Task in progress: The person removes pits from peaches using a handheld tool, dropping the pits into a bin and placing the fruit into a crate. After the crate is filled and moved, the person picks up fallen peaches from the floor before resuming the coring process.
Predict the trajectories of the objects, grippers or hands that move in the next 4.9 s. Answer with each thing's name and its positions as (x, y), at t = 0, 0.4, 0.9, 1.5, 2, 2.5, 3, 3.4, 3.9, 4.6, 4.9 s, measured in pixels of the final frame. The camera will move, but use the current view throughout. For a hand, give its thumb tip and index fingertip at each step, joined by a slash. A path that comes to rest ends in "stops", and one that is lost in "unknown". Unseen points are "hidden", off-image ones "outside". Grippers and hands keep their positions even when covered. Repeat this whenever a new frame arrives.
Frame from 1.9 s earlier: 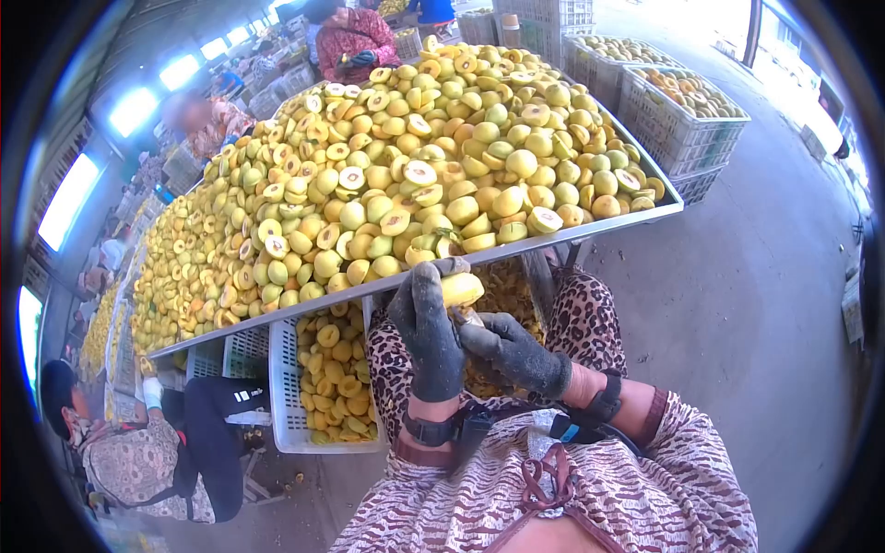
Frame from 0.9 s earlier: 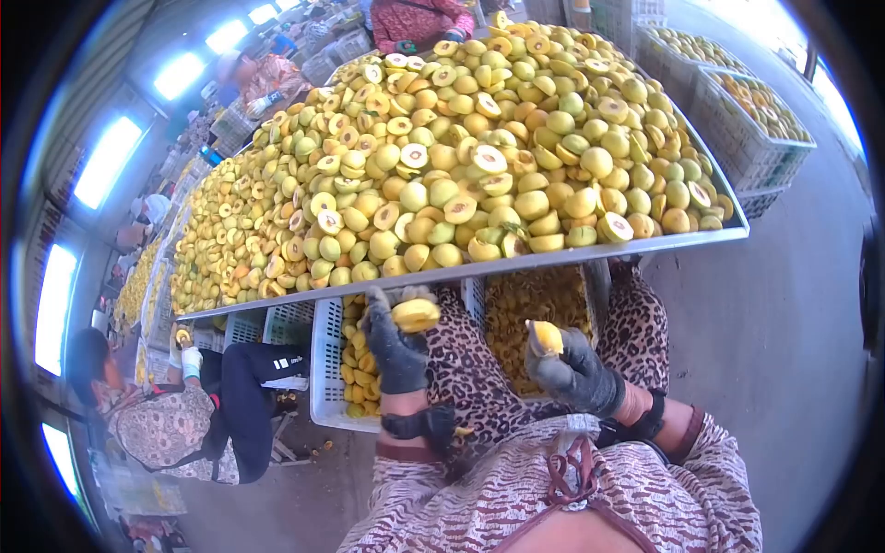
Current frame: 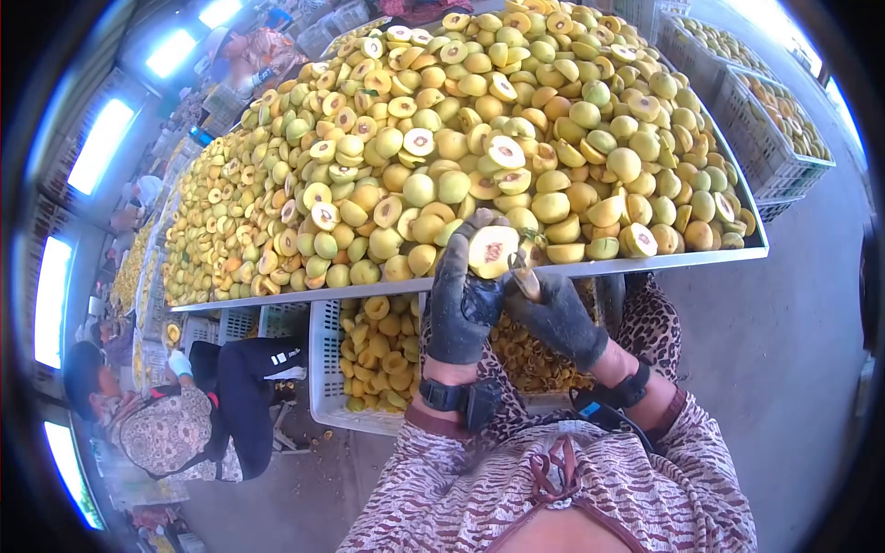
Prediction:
metal pitting tool: (526, 278) (531, 292) (533, 339) (560, 324) (530, 269) (539, 283) (544, 291) (523, 341) (544, 332) (559, 281) (571, 255)
yellow peach half: (492, 250) (519, 281) (548, 323) hidden hidden hidden hidden hidden hidden hidden hidden
yellow peach half: (505, 152) (505, 152) (505, 152) (510, 153) (526, 249) (533, 264) (546, 264) (523, 315) hidden hidden hidden
yellow peach half: (452, 185) (452, 185) (452, 185) (452, 185) (452, 185) (452, 185) (452, 185) (452, 185) (434, 177) (512, 285) (532, 274)
left hand: (464, 241)/(487, 218) (501, 263)/(521, 252) (519, 275)/(548, 308) (507, 145)/(486, 130) (489, 234)/(514, 225) (500, 246)/(521, 247) (526, 250)/(536, 247) (478, 263)/(514, 292) (462, 208)/(464, 174) (494, 277)/(497, 253) (488, 268)/(520, 248)
right hand: (511, 300)/(513, 299) (512, 291)/(509, 292) (512, 366)/(494, 336) (553, 348)/(553, 348) (512, 291)/(510, 285) (517, 293)/(518, 284) (522, 304)/(520, 293) (516, 370)/(497, 345) (535, 359)/(539, 360) (534, 300)/(531, 300) (559, 279)/(539, 284)

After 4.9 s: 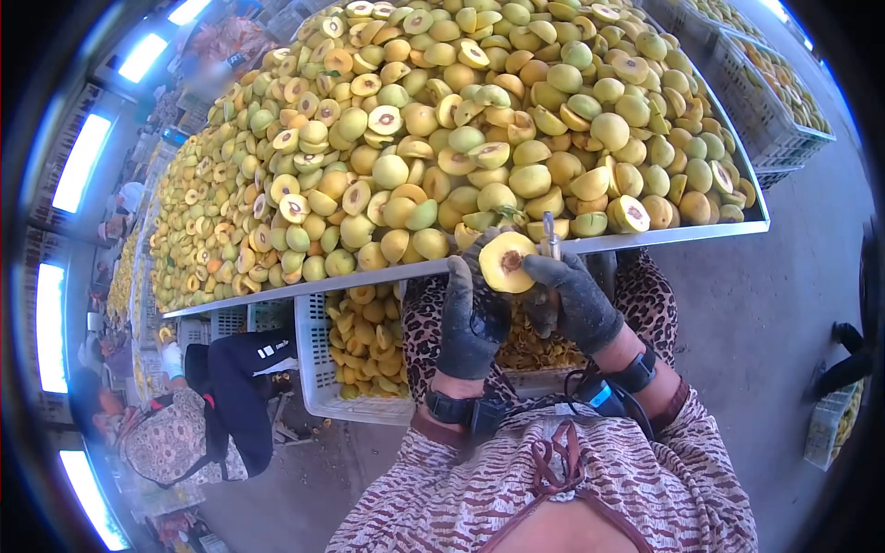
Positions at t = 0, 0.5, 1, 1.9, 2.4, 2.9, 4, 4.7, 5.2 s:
metal pitting tool: (550, 239) (532, 290) (520, 291) (514, 313) (511, 354) (535, 331) (535, 280) (563, 276) (579, 275)
yellow peach half: (507, 261) (507, 276) (499, 282) (503, 300) (511, 344) (356, 319) hidden hidden hidden
peach half with leaf: (509, 232) (509, 232) (509, 232) (509, 232) (509, 232) (509, 232) (520, 266) (540, 260) (536, 289)
left hand: (457, 260)/(494, 233) (461, 263)/(496, 245) (459, 265)/(496, 255) (479, 272)/(504, 282) (494, 314)/(518, 326) (334, 296)/(345, 287) (500, 263)/(512, 232) (510, 289)/(524, 238) (547, 318)/(525, 269)
right hand: (538, 268)/(516, 273) (528, 312)/(527, 306) (510, 303)/(518, 307) (488, 330)/(485, 321) (491, 384)/(472, 354) (528, 346)/(528, 341) (517, 301)/(516, 296) (534, 303)/(529, 306) (545, 296)/(548, 281)

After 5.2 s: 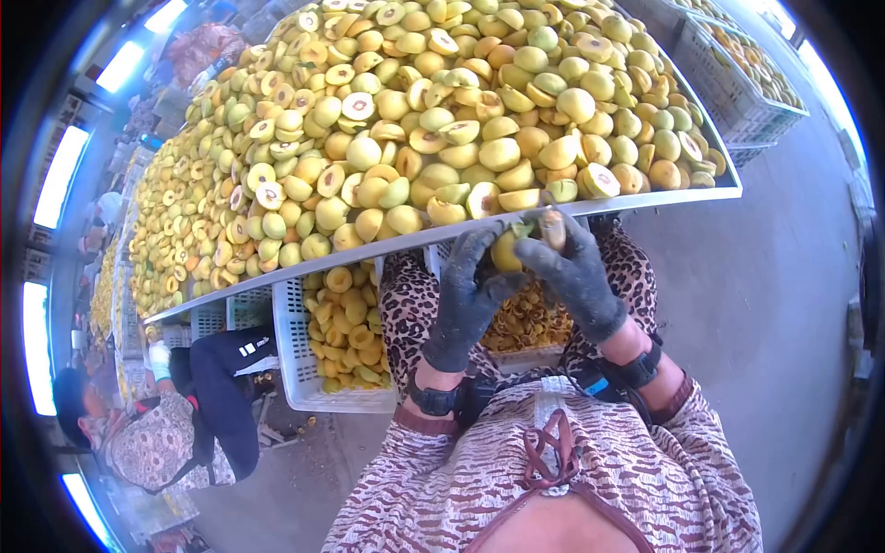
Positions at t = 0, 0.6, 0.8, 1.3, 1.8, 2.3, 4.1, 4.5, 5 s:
metal pitting tool: (552, 229) (544, 251) (520, 257) (485, 274) (512, 254) (516, 259) (456, 348) (524, 304) (516, 276)
peach half with leaf: (510, 249) (468, 249) (471, 253) (471, 263) (500, 242) (520, 237) (429, 320) hidden hidden
left hand: (524, 274)/(498, 230) (452, 258)/(467, 227) (434, 251)/(461, 226) (425, 247)/(463, 228) (469, 227)/(494, 219) (469, 207)/(508, 213) (370, 269)/(415, 297) (342, 254)/(335, 251) (444, 221)/(430, 202)
right hand: (520, 251)/(522, 239) (536, 261)/(541, 249) (519, 274)/(530, 273) (484, 293)/(499, 284) (501, 272)/(509, 248) (509, 267)/(505, 252) (474, 363)/(467, 341) (519, 316)/(527, 316) (540, 262)/(541, 271)

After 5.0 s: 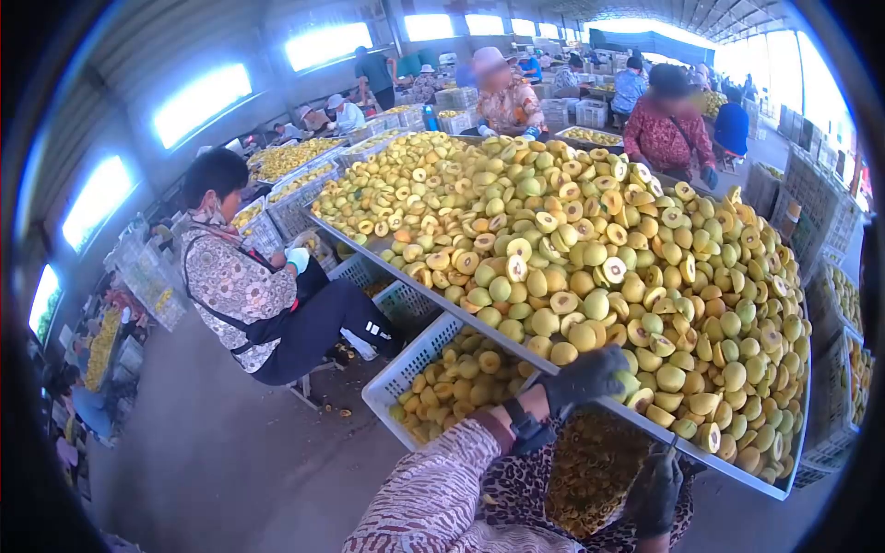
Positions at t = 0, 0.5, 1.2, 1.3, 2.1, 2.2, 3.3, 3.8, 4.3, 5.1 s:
metal pitting tool: (625, 459) (652, 426) (616, 442) (613, 445) (577, 466) (596, 479) (625, 435) (620, 433) (615, 427) (606, 432)
yellow peach half: (625, 383) (614, 415) (619, 430) (618, 431) (510, 395) (499, 384) hidden hidden hidden hidden
yellow peach half: (569, 354) (569, 354) (569, 354) (569, 354) (569, 354) (569, 354) (624, 422) (624, 422) (613, 413) (607, 420)
left hand: (623, 394)/(622, 376) (598, 407)/(619, 403) (603, 397)/(628, 413) (604, 397)/(626, 416) (491, 367)/(517, 377) (500, 354)/(502, 355) (607, 404)/(628, 397) (610, 398)/(631, 404) (605, 402)/(618, 396) (604, 414)/(609, 395)
right hand: (653, 458)/(646, 465) (635, 437)/(636, 436) (607, 450)/(606, 449) (603, 455)/(603, 453) (575, 483)/(577, 486) (590, 486)/(593, 488) (617, 441)/(612, 449) (609, 440)/(611, 438) (602, 439)/(601, 433) (599, 436)/(590, 439)

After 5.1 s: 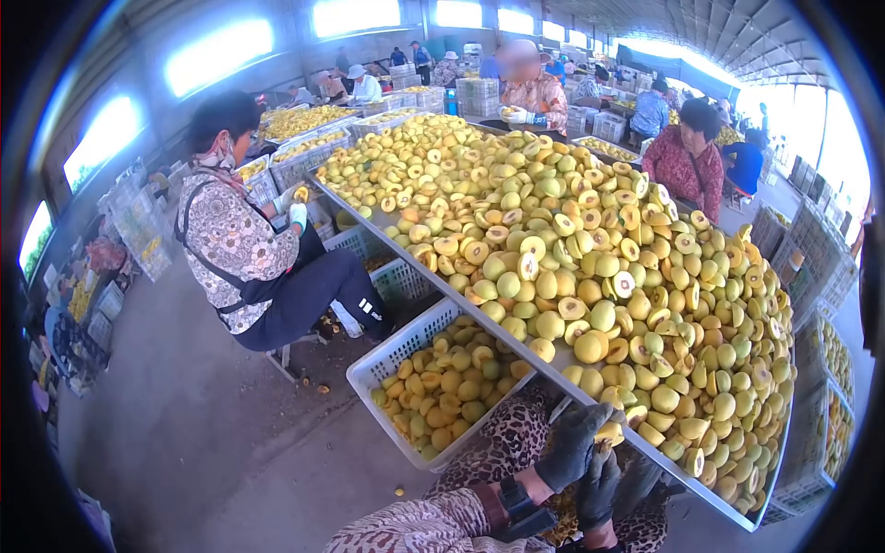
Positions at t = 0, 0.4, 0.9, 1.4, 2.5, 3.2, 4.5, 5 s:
metal pitting tool: (604, 445) (592, 452) (574, 460) (554, 469) (593, 440) (605, 443) (572, 458) (585, 452)
yellow peach half: (608, 433) (602, 439) (585, 456) (550, 432) hidden hidden hidden hidden
yellow peach half: (590, 346) (590, 346) (590, 346) (590, 346) (589, 423) (606, 426) (565, 429) (575, 438)
left hand: (606, 427)/(613, 408) (604, 408)/(610, 420) (603, 415)/(602, 443) (552, 379)/(565, 413) (574, 402)/(597, 399) (598, 420)/(611, 403) (538, 397)/(573, 403) (559, 402)/(590, 425)
right hand: (597, 448)/(586, 450) (588, 456)/(573, 470) (575, 475)/(558, 467) (562, 488)/(543, 482) (577, 451)/(573, 451) (591, 449)/(585, 441) (567, 469)/(568, 473) (577, 463)/(573, 470)

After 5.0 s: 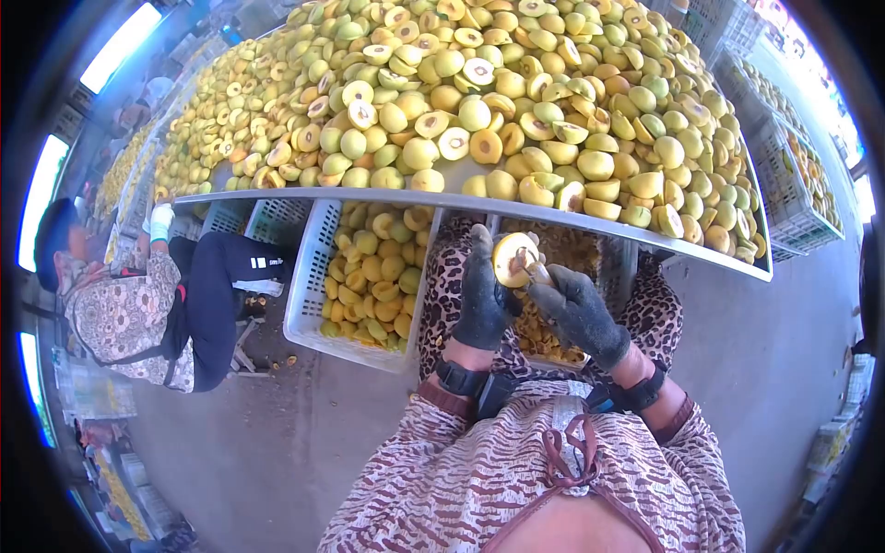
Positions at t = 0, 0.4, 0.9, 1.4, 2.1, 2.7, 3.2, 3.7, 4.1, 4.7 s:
metal pitting tool: (534, 270) (535, 285) (555, 280) (560, 305) (538, 258) (557, 250) (537, 266) (538, 272) (524, 294) hidden
yellow peach half: (514, 259) (524, 266) (567, 250) (409, 247) hidden hidden hidden hidden hidden hidden
yellow peach half: (420, 153) (420, 153) (420, 153) (420, 153) (499, 213) (551, 234) (533, 246) (539, 243) (541, 267) (537, 294)
left hand: (469, 230)/(524, 235) (477, 232)/(531, 246) (526, 202)/(568, 232) (384, 204)/(389, 203) (472, 205)/(498, 193) (514, 227)/(546, 203) (493, 216)/(528, 221) (505, 202)/(535, 218) (521, 226)/(545, 243) (509, 228)/(542, 267)
right hand: (531, 288)/(533, 297) (533, 300)/(521, 299) (550, 296)/(540, 297) (558, 317)/(567, 315) (534, 278)/(537, 281) (549, 271)/(548, 275) (529, 279)/(538, 281) (537, 275)/(518, 290) (538, 293)/(543, 335) (518, 337)/(493, 339)

